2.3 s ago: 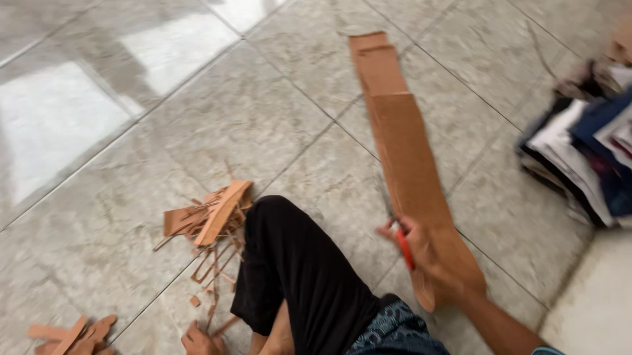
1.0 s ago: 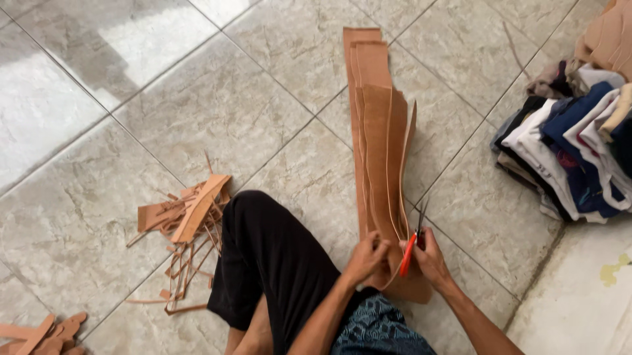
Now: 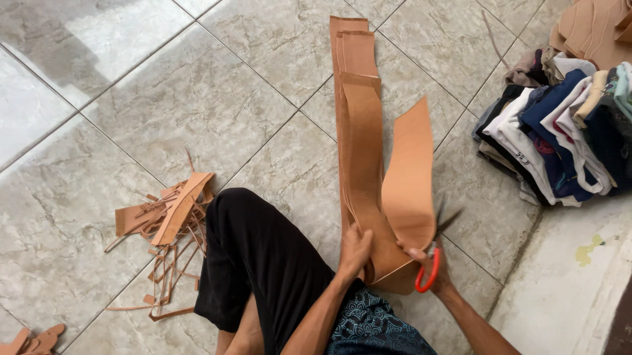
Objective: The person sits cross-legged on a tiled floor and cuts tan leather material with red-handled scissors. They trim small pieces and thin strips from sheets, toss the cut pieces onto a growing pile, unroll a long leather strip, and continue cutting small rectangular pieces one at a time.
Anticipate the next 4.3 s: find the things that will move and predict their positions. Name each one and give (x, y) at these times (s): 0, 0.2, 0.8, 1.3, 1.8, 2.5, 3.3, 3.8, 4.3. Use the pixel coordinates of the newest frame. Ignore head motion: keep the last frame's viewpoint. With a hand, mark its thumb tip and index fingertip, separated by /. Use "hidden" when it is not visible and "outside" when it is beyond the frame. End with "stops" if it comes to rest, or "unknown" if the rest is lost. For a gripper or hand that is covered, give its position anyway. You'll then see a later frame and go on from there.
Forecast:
red-handled scissors: (434, 248) (472, 241) (586, 234) (412, 222) (403, 229) (339, 241) (351, 242) (349, 245) (346, 245)
bundle of folded leather strips: (362, 168) (356, 175) (335, 207) (347, 197) (353, 200) (288, 234) (288, 242) (294, 245) (296, 246)
long tan leather strip: (411, 207) (441, 210) (491, 231) (449, 209) (376, 226) stops
left hand: (375, 223)/(373, 218) (343, 192)/(350, 181) (295, 232)/(301, 223) (336, 232)/(334, 239) (377, 247)/(369, 236) (253, 344)/(220, 307) (299, 335)/(282, 312) (309, 330)/(300, 329) (313, 328)/(293, 334)
right hand: (410, 240)/(406, 220) (448, 235)/(453, 216) (556, 214)/(601, 213) (401, 224)/(415, 221) (393, 224)/(390, 220) (330, 231)/(326, 239) (337, 237)/(331, 241) (335, 254)/(341, 247) (327, 253)/(339, 246)

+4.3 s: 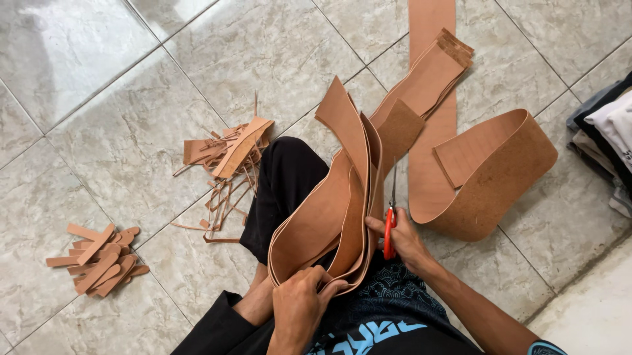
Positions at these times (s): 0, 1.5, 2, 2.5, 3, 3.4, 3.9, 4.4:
red-handled scissors: (391, 215) hidden (421, 216) (398, 212) (395, 207) (388, 198) (466, 173) (378, 199)
bundle of folded leather strips: (344, 202) (337, 178) (343, 183) (340, 200) (338, 200) (335, 201) (372, 177) (342, 188)
left hand: (345, 282)/(325, 283) (352, 252)/(331, 230) (331, 247)/(336, 217) (323, 261)/(324, 229) (305, 256)/(310, 225) (309, 274)/(325, 249) (302, 251)/(315, 236) (323, 249)/(318, 221)
right hand: (370, 218)/(383, 214) (358, 204)/(351, 202) (385, 219)/(381, 219) (396, 201)/(386, 201) (389, 191)/(384, 184) (385, 189)/(371, 184) (435, 172)/(453, 170) (364, 192)/(370, 198)

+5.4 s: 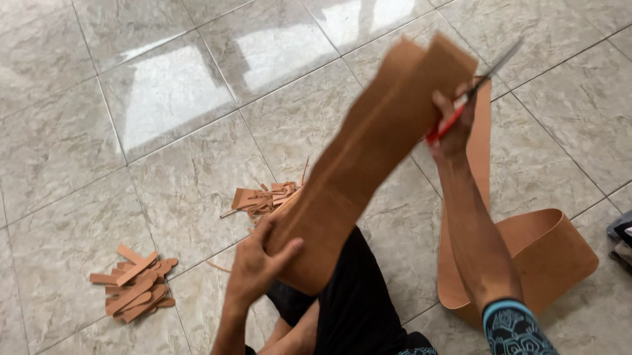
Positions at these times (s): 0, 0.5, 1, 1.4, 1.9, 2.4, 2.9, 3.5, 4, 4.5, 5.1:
red-handled scissors: (462, 101) (371, 129) (582, 276) (609, 226) (351, 340) (394, 240) (410, 174) (378, 215) (371, 243) (359, 216) (356, 217)
bundle of folded leather strips: (367, 158) (299, 130) (286, 137) stops
long tan leather strip: (509, 261) (509, 261) (469, 274) (472, 247) (352, 279) (343, 248) (347, 221) (330, 219) (308, 232) (308, 212) (325, 196)
left hand: (302, 241)/(285, 212) (276, 193)/(246, 168) (280, 252)/(294, 240) (302, 281)/(298, 262) (244, 354)/(249, 314) (263, 345)/(265, 316) outside/(246, 327) (243, 324)/(250, 312) (247, 354)/(258, 341) (256, 328)/(261, 316) outside
right hand: (433, 81)/(459, 77) (351, 123)/(364, 116) (568, 250)/(592, 262) (572, 214)/(608, 222) (335, 344)/(335, 330) (382, 217)/(366, 221) (394, 151)/(403, 158) (358, 197)/(365, 201) (356, 232)/(361, 236) (342, 197)/(338, 202) (340, 201)/(337, 203)

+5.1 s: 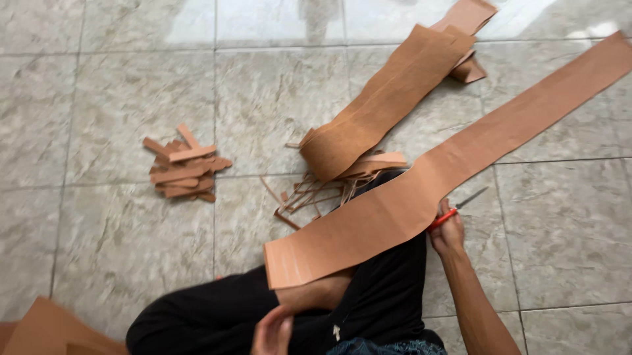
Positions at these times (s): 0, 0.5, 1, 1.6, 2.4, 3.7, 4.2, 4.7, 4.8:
red-handled scissors: (453, 211) (445, 263) (397, 310) (384, 288) (381, 286) (426, 302) (397, 306) stops
long tan leather strip: (434, 177) (426, 180) (423, 183) (435, 179) (438, 177) (460, 160) stops
left hand: (286, 308)/(278, 293) (324, 236)/(344, 235) (321, 235)/(317, 225) (329, 255)/(343, 248) (329, 270)/(343, 260) (354, 256)/(349, 243) (355, 253)/(343, 229) (356, 262)/(343, 237) (357, 262)/(345, 237)
right hand: (446, 189)/(437, 189) (429, 258)/(437, 256) (387, 307)/(383, 313) (378, 283)/(367, 291) (371, 280)/(370, 298) (415, 298)/(413, 310) (390, 308)/(380, 305) (380, 304)/(378, 314) (380, 306)/(379, 319)

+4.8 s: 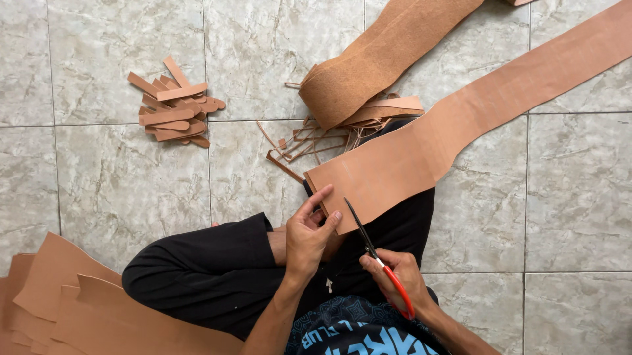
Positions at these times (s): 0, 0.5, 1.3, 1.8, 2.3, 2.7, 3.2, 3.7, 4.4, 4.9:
red-handled scissors: (378, 260) (375, 257) (375, 248) (352, 242) (342, 245) (345, 244) (347, 244) (350, 245) (355, 233) (356, 235)
rectangular leather piece: (370, 178) (372, 193) stops
small narrow leather strip: hidden hidden (332, 230) (268, 176) (280, 184) (283, 183) (303, 199) (307, 206) (334, 232) (338, 243)
left hand: (341, 213)/(331, 185) (339, 217)/(331, 191) (336, 220)/(330, 198) (277, 198)/(269, 185) (288, 208)/(274, 184) (293, 208)/(278, 184) (304, 208)/(291, 184) (298, 199)/(294, 182) (329, 224)/(323, 199) (335, 236)/(331, 209)
right hand: (364, 258)/(363, 270) (362, 252)/(360, 266) (365, 246)/(364, 261) (341, 243)/(339, 249) (326, 251)/(322, 239) (327, 247)/(328, 243) (327, 245)/(326, 244) (336, 248)/(336, 255) (342, 236)/(335, 231) (346, 238)/(334, 217)

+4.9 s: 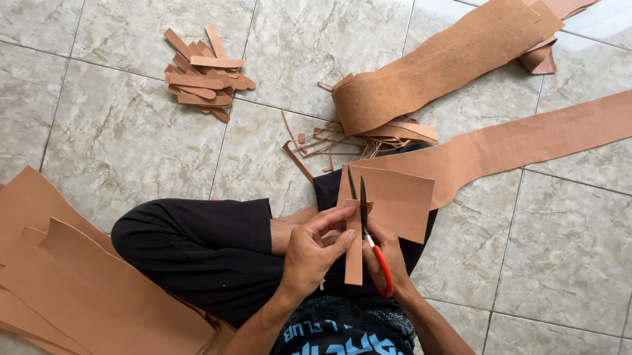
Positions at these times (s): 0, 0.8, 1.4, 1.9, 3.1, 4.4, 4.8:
red-handled scissors: (368, 239) (373, 255) (357, 235) (359, 237) (362, 246) (400, 272) (388, 269)
rectangular leather piece: (393, 203) (393, 203) (393, 203) (393, 203) (393, 203) (391, 191) (406, 188)
small narrow leather strip: (354, 242) (317, 240) (307, 213) (306, 206) (316, 178) (222, 72) (222, 72)
left hand: (353, 234)/(352, 209) (324, 232)/(341, 219) (337, 204)/(334, 196) (339, 208)/(325, 185) (325, 207)/(319, 184) (349, 202)/(347, 192) (369, 210)/(363, 188)
right hand: (360, 239)/(350, 218) (360, 257)/(355, 253) (342, 235)/(338, 218) (345, 234)/(338, 228) (345, 242)/(347, 253) (386, 267)/(382, 271) (376, 268)/(370, 264)

